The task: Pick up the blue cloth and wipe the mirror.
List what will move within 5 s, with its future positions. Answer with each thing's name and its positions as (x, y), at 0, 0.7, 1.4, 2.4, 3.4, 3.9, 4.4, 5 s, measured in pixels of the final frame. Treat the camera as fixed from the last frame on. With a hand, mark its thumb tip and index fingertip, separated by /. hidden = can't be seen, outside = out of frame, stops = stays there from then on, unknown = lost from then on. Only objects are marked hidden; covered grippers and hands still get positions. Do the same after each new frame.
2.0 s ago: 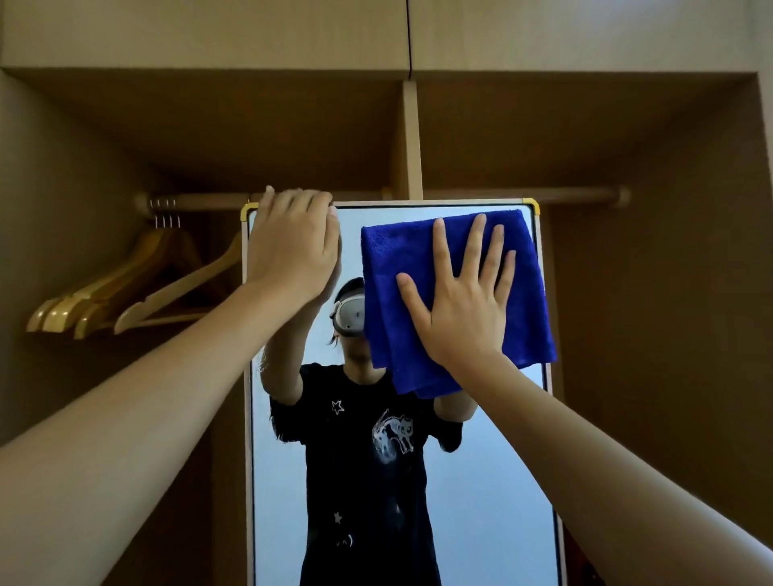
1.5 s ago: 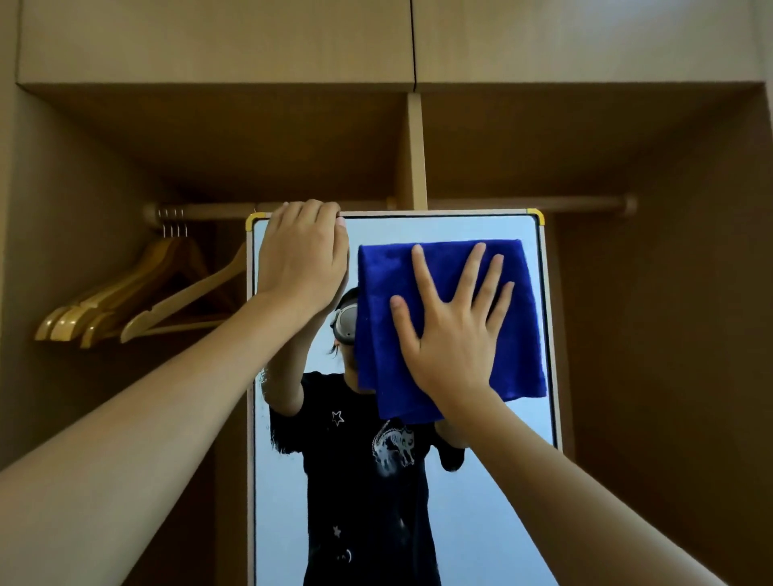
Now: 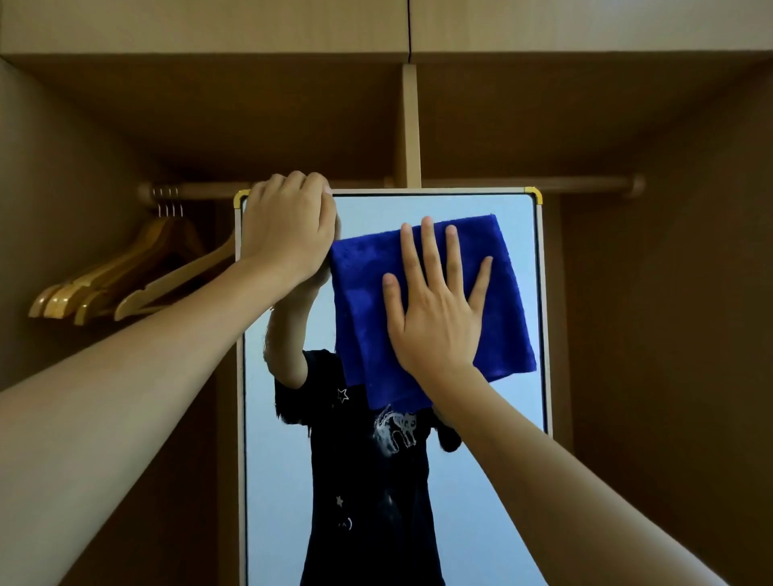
blue cloth: (431, 312) (458, 310) (459, 284) (407, 298) (404, 298) (322, 307) (334, 289) (341, 336)
left hand: (324, 187)/(319, 193) (284, 188)/(279, 195) (289, 188)/(282, 192) (286, 186)/(285, 190) (242, 272)/(249, 240) (224, 285)/(239, 270) (227, 367)/(259, 345) (212, 363)/(250, 351)
right hand: (390, 274)/(411, 224) (410, 277)/(442, 236) (409, 259)/(440, 220) (358, 272)/(383, 227) (359, 264)/(388, 220) (268, 288)/(293, 238) (282, 262)/(307, 215) (294, 317)/(317, 265)

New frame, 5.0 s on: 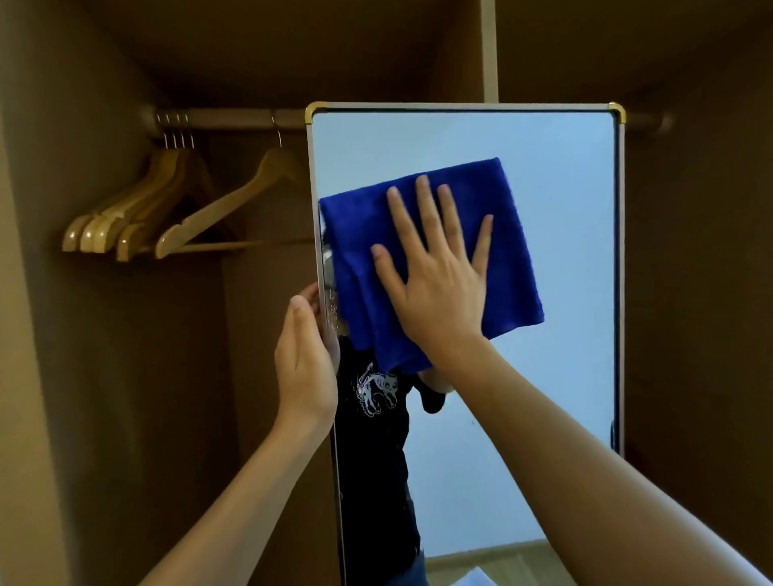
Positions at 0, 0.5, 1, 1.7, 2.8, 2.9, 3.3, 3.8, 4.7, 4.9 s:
blue cloth: (430, 263) (386, 260) (421, 228) (409, 238) (507, 269) (524, 269) (576, 272) (581, 260) (585, 272) (589, 361)
left hand: (301, 293)/(336, 282) (292, 284)/(319, 270) (287, 286)/(328, 277) (288, 286)/(331, 278) (294, 285)/(339, 282) (295, 288)/(332, 278) (319, 288)/(328, 286) (326, 301)/(340, 301) (343, 359)/(322, 333) (347, 381)/(318, 352)
right hand: (380, 245)/(401, 188) (321, 251)/(350, 186) (357, 200)/(395, 142) (342, 222)/(371, 157) (446, 256)/(472, 197) (463, 255)/(490, 195) (517, 257)/(544, 200) (525, 245)/(550, 188) (530, 256)/(558, 203) (531, 347)/(557, 294)

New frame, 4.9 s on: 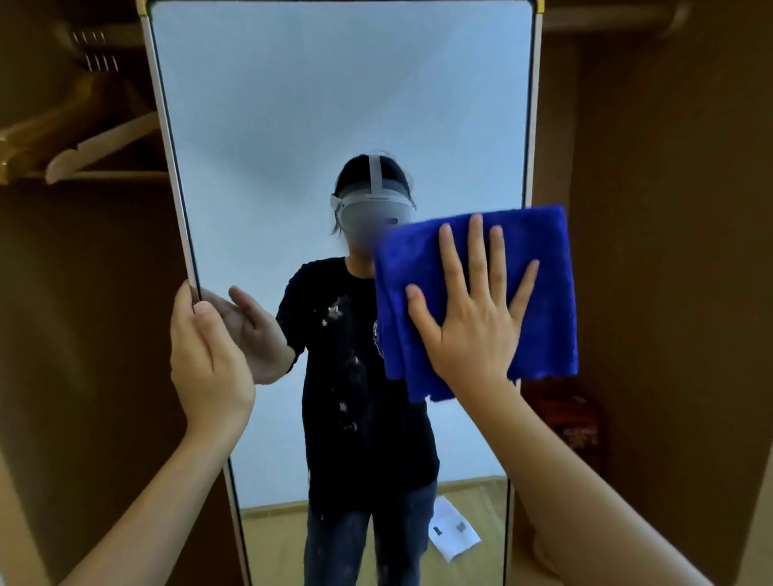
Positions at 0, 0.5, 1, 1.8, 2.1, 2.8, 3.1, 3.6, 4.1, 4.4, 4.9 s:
blue cloth: (476, 301) (475, 247) (444, 325) (351, 289) (327, 382) (292, 391) (282, 329) (298, 400) (395, 394) (433, 393) (466, 448)
left hand: (197, 306)/(184, 278) (208, 328)/(185, 297) (214, 353)/(197, 323) (215, 353)/(192, 323) (210, 354)/(197, 322) (189, 356)/(201, 323) (184, 356)/(196, 321) (193, 361)/(207, 336) (214, 380)/(211, 354) (232, 420)/(210, 392) (241, 460)/(218, 440)
right hand: (415, 284)/(451, 227) (413, 227)/(453, 168) (383, 307)/(418, 251) (288, 272)/(325, 214) (279, 371)/(309, 317) (247, 382)/(273, 328) (221, 314)/(262, 258) (248, 390)/(278, 336) (345, 380)/(379, 331) (380, 378)/(415, 327) (410, 434)/(446, 386)

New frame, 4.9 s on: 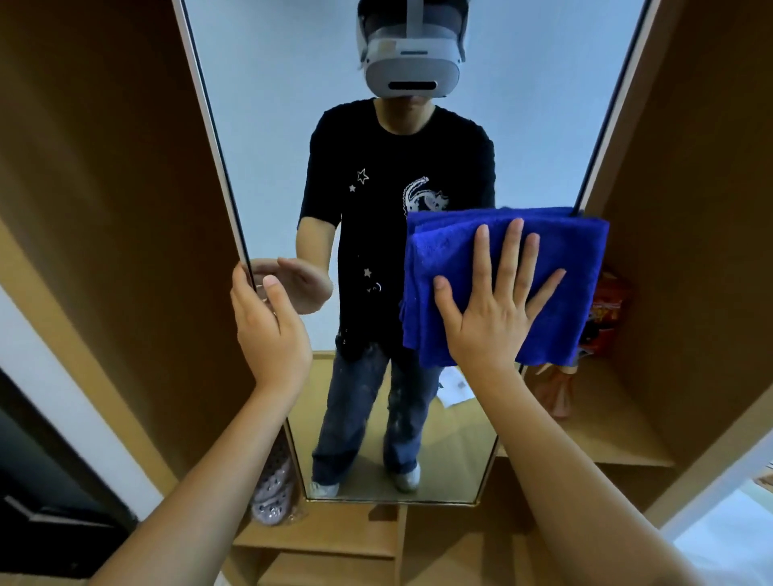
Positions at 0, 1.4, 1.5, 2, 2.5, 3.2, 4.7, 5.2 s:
blue cloth: (501, 289) (485, 327) (483, 335) (461, 387) (458, 402) (443, 404) (346, 392) (348, 409)
left hand: (263, 281)/(237, 262) (275, 351)/(263, 325) (274, 353)/(262, 325) (285, 380)/(263, 346) (284, 381)/(265, 349) (273, 377)/(276, 351) (244, 384)/(283, 357) (249, 406)/(287, 417)
right hand: (441, 272)/(490, 222) (432, 304)/(474, 262) (432, 310)/(475, 270) (419, 363)/(456, 329) (413, 379)/(447, 345) (399, 380)/(431, 348) (289, 383)/(303, 349) (298, 403)/(304, 369)

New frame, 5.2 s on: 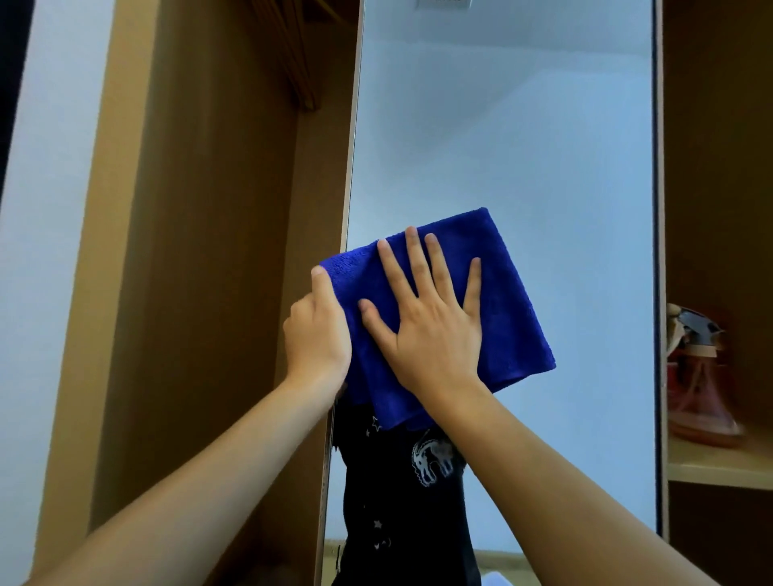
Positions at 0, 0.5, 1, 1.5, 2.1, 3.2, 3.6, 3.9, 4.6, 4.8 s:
blue cloth: (436, 318) (418, 375) (423, 381) (472, 416) (612, 433) (622, 501) (620, 581) (585, 577) (411, 562) (414, 568)
left hand: (314, 262)/(353, 307) (294, 330)/(345, 371) (312, 359)/(354, 395) (325, 366)/(362, 401) (341, 375)/(338, 363) (339, 419)/(330, 403) (337, 461)/(332, 444) (332, 462)/(329, 442) (324, 456)/(348, 461) (324, 461)/(352, 471)
right hand: (369, 296)/(389, 237) (348, 364)/(369, 301) (355, 360)/(384, 298) (410, 396)/(433, 333) (546, 400)/(579, 340) (548, 472)/(578, 408) (545, 547)/(578, 480) (514, 534)/(557, 474) (341, 547)/(362, 474) (341, 557)/(364, 482)

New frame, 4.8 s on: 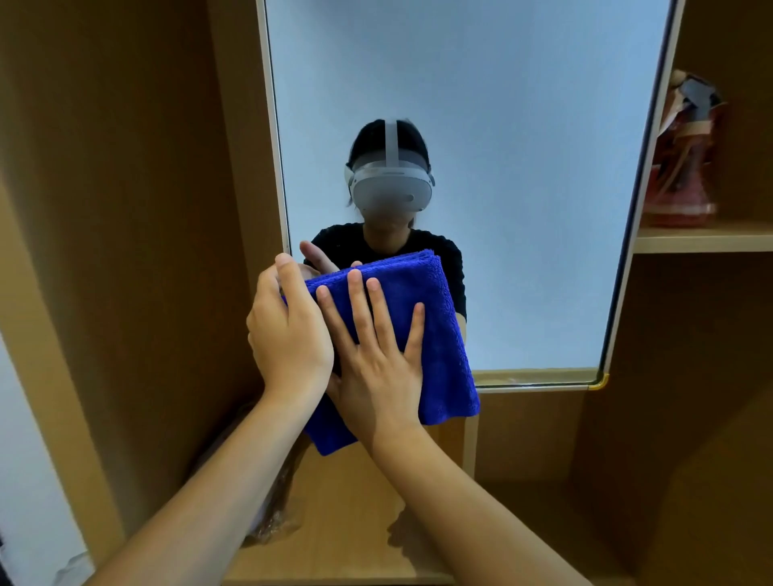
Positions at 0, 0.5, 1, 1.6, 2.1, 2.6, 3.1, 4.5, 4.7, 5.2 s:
blue cloth: (386, 348) (451, 351) (547, 349) (516, 359) (537, 350) (543, 363) (542, 355) hidden hidden outside
left hand: (280, 258)/(316, 273) (272, 259)/(309, 266) (302, 271)/(295, 259) (312, 273)/(293, 259) (336, 302)/(297, 273) (487, 329)/(470, 289) (488, 321)/(467, 304) outside outside outside
right hand: (316, 346)/(331, 285) (393, 348)/(408, 291) (480, 340)/(513, 278) (450, 354)/(479, 292) (477, 334)/(517, 274) (526, 345)/(520, 291) (569, 324)/(574, 282) unknown

